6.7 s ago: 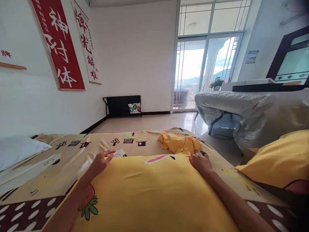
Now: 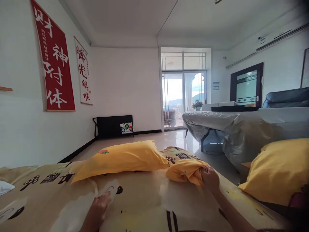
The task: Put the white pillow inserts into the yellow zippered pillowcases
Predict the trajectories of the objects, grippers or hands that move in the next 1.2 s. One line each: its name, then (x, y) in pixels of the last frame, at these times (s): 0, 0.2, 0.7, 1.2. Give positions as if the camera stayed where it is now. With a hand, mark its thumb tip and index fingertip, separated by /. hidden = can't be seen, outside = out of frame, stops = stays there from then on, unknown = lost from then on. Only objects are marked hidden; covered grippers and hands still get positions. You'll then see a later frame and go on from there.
empty yellow zippered pillowcase: (187, 171) (192, 180) (155, 201) (156, 207)
left hand: (104, 205)/(113, 198) (144, 215)/(145, 187) (135, 195)/(131, 187) (131, 192)/(129, 185)
right hand: (199, 166)/(197, 167) (199, 160)/(196, 163) (176, 190)/(170, 189) (157, 219)/(156, 194)

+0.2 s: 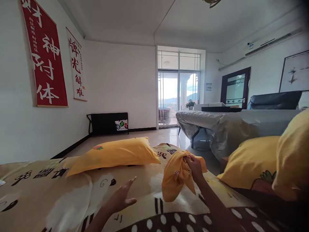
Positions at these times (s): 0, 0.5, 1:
empty yellow zippered pillowcase: (179, 173) (145, 191) (145, 194)
left hand: (135, 204)/(137, 180) (127, 186)/(124, 180) (123, 182)/(122, 177)
right hand: (185, 155)/(183, 159) (164, 181)/(159, 180) (145, 204)/(146, 184)

